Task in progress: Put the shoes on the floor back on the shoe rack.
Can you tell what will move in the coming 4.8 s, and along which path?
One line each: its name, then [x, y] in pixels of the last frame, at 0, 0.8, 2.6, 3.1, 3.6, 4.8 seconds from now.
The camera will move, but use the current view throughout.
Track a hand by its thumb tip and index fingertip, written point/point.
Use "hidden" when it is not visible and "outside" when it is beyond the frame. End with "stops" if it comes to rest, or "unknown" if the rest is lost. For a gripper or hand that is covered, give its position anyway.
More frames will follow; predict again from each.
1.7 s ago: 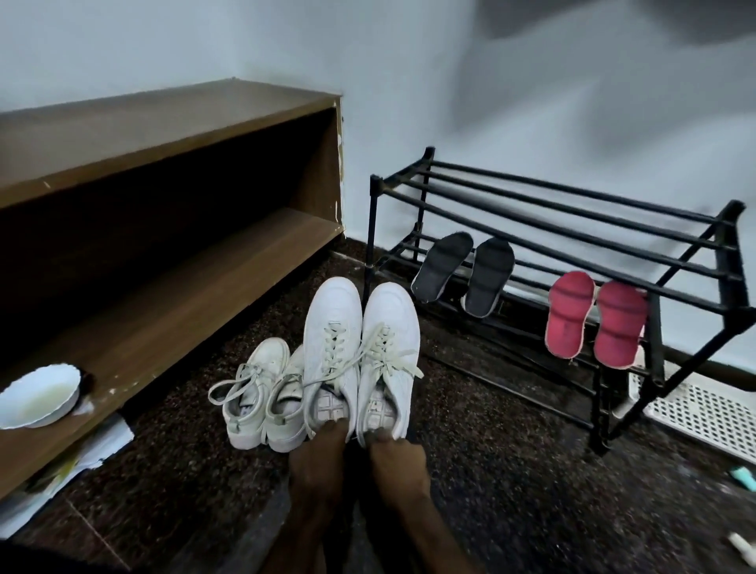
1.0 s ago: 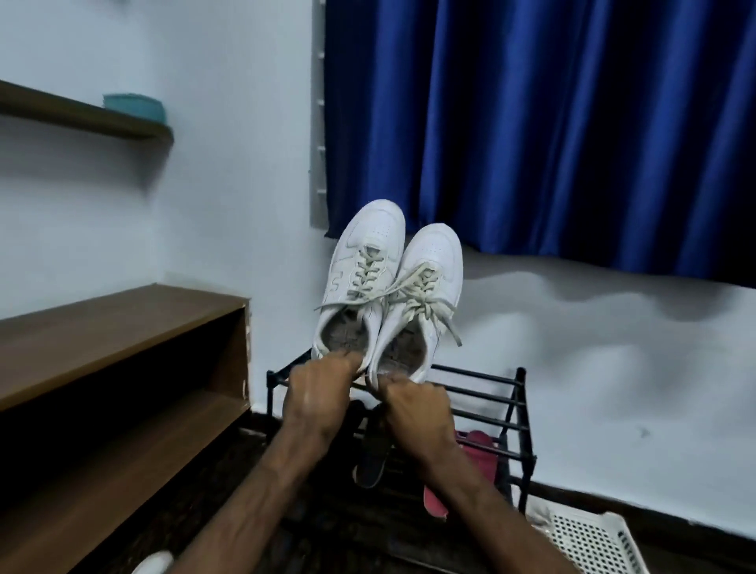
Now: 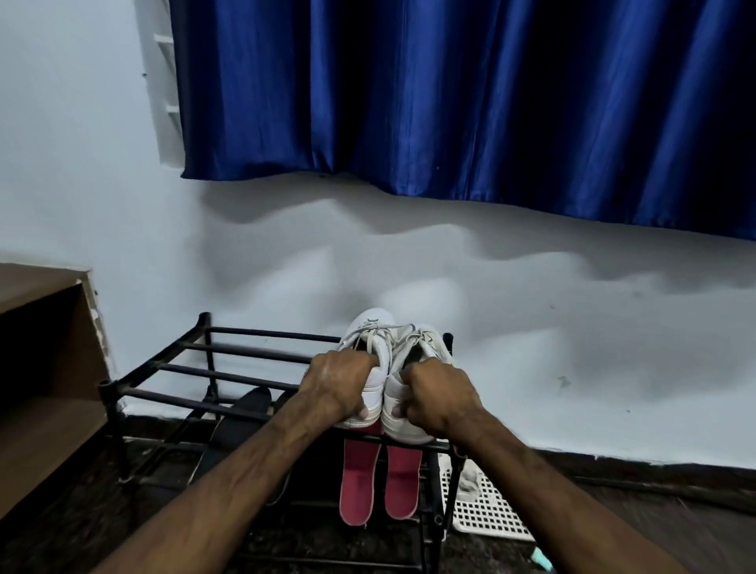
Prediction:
white sneaker with grey heel stripe (left shoe): [366, 361] [359, 380] hidden [345, 398] stops
white sneaker with grey heel stripe (right shoe): [416, 376] [411, 390] hidden [388, 403] stops
cream sneaker with pink heel (left shoe): hidden hidden outside outside [101, 346] [239, 373]
cream sneaker with pink heel (right shoe): outside outside outside [115, 400] [220, 328] [295, 373]
left hand: [363, 409]/[373, 365] [343, 420]/[357, 389] outside outside [140, 384]/[104, 364] [248, 404]/[223, 372]
right hand: [392, 404]/[405, 386] [395, 428]/[407, 407] outside outside [176, 369]/[193, 353] [280, 398]/[301, 373]

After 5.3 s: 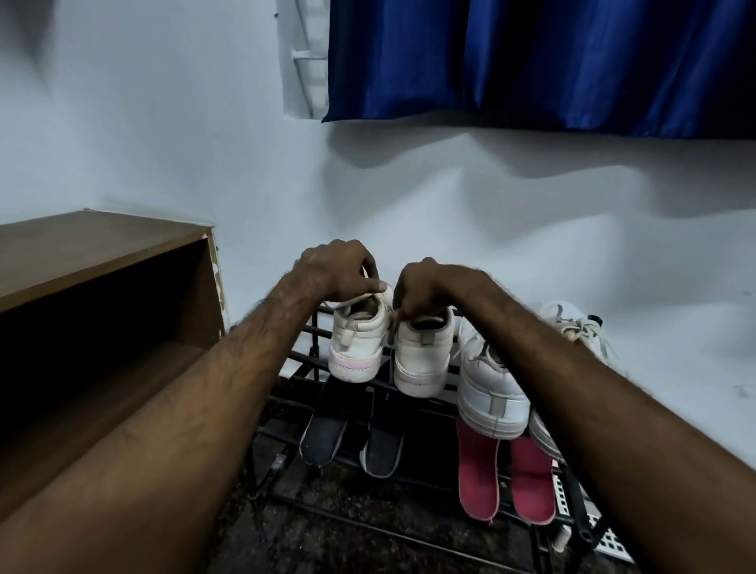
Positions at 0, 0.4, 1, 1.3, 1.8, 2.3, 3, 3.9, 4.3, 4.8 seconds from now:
left hand: [388, 284]/[373, 281] [387, 306]/[381, 293] [433, 258]/[431, 268] [451, 312]/[437, 306] [427, 323]/[418, 309] [450, 316]/[440, 301] [431, 326]/[429, 271] [552, 342]/[547, 329] [555, 342]/[549, 334] [594, 338]/[591, 333]
right hand: [393, 316]/[403, 312] [393, 315]/[395, 303] [438, 258]/[434, 261] [456, 272]/[450, 278] [483, 342]/[473, 335] [508, 335]/[489, 332] [507, 334]/[494, 328] [607, 352]/[612, 356] [581, 347]/[594, 354] [616, 353]/[607, 353]

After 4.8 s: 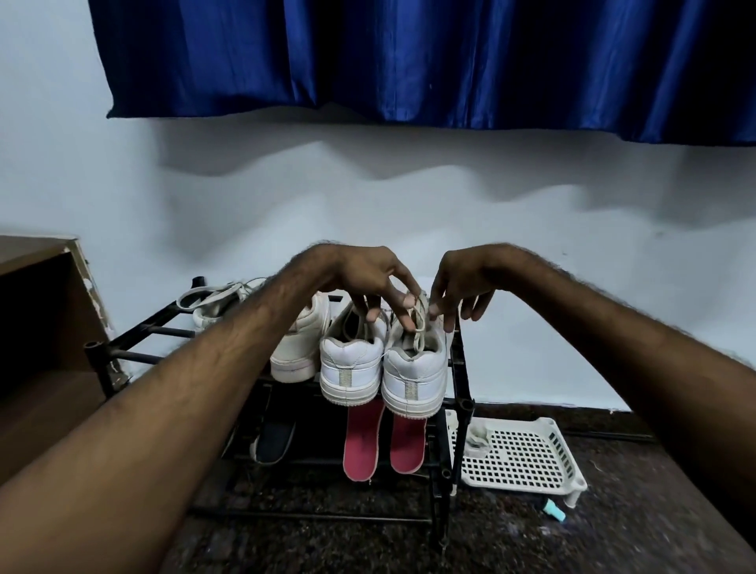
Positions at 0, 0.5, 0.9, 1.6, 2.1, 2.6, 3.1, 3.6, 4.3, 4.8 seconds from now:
left hand: [410, 305]/[415, 301] [359, 323]/[344, 291] [345, 314]/[344, 301] [329, 302]/[341, 299] [336, 293]/[337, 300] [325, 301]/[329, 304] [206, 278]/[195, 284] [218, 293]/[205, 288] [217, 299]/[218, 301] [222, 315]/[202, 306]
right hand: [438, 315]/[434, 316] [388, 279]/[380, 275] [381, 309]/[386, 305] [344, 310]/[342, 310] [368, 319]/[383, 293] [352, 303]/[356, 292] [316, 259]/[319, 248] [265, 311]/[263, 295] [233, 289]/[241, 285] [233, 307]/[260, 266]

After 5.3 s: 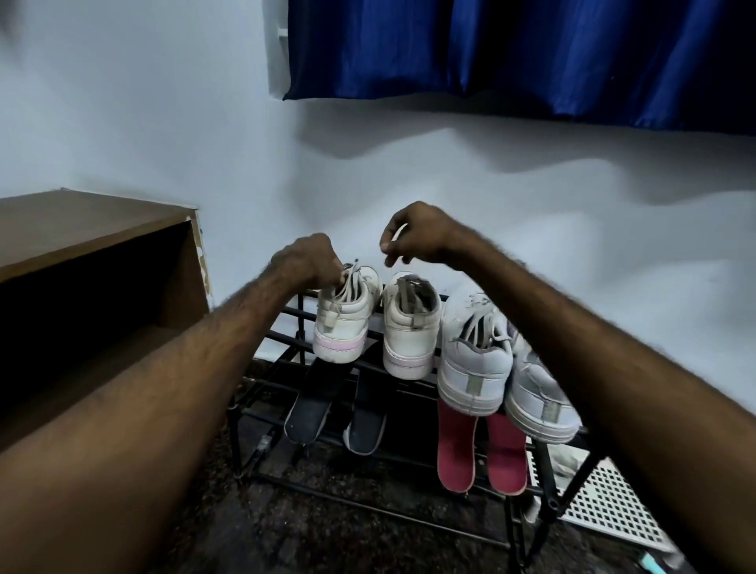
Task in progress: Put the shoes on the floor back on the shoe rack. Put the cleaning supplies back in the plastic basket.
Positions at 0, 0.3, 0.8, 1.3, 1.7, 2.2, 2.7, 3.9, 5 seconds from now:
white sneaker with grey heel stripe (right shoe): [537, 391] [537, 391] [537, 391] [537, 391] [537, 391] [537, 391] [537, 391] [532, 362] [514, 355]
left hand: [341, 284]/[334, 278] [430, 273]/[412, 266] [455, 295]/[442, 293] [502, 319]/[466, 283] [525, 334]/[490, 280] [522, 348]/[519, 318] [546, 347]/[516, 328] [469, 305]/[461, 288] [672, 494]/[673, 485]
right hand: [388, 252]/[388, 254] [509, 332]/[495, 291] [495, 317]/[499, 318] [505, 329]/[522, 297] [541, 352]/[522, 305] [566, 354]/[542, 339] [542, 345]/[539, 305] [547, 340]/[552, 305] outside

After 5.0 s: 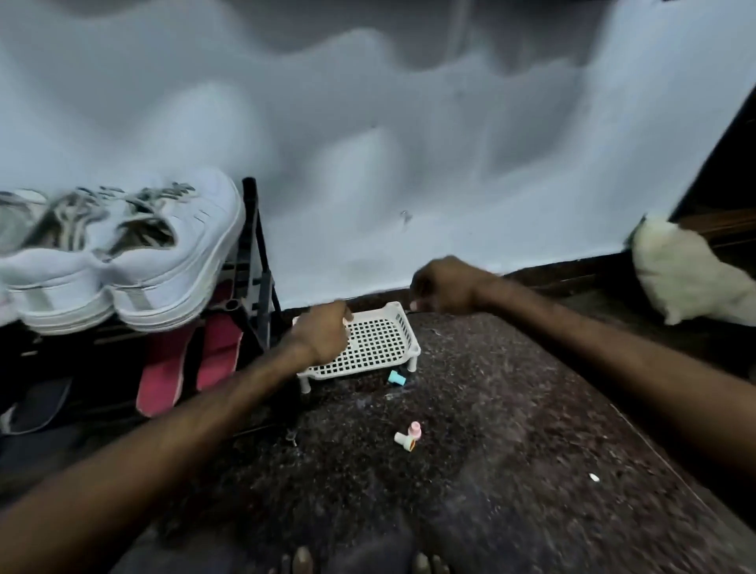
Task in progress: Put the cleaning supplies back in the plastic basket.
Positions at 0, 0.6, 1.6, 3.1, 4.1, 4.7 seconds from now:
small white cloth: hidden [322, 331] [361, 332] [352, 342] [324, 327] [323, 333]
left hand: [342, 326]/[350, 318] [312, 346]/[307, 338] [343, 330]/[350, 335] [348, 331]/[357, 340] [333, 336]/[314, 335] [335, 345]/[322, 333]
right hand: [414, 308]/[417, 302] [316, 319]/[333, 323] [379, 319]/[382, 317] [353, 350]/[350, 327] [322, 321]/[320, 316] [332, 331]/[319, 322]

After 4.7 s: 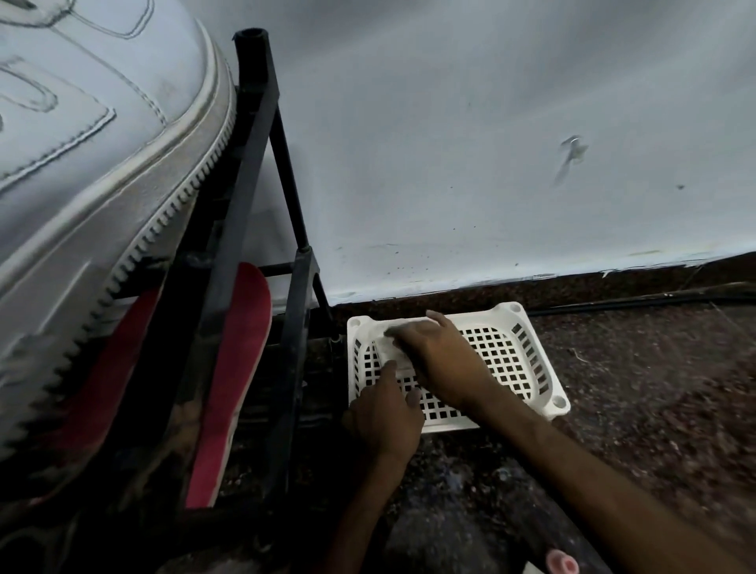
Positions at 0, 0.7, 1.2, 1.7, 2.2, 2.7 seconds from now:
small turquoise cap: [520, 442] [520, 442] [520, 442] [528, 447] [490, 358] [428, 332]
left hand: [414, 379]/[392, 351] [389, 386]/[374, 363] [494, 460]/[490, 436] [481, 454]/[475, 419] [431, 392]/[428, 346] [401, 409]/[413, 375]
right hand: [410, 353]/[388, 332] [397, 381]/[378, 359] [558, 448]/[554, 446] [531, 455]/[532, 442] [494, 365]/[486, 344] [436, 335]/[424, 312]

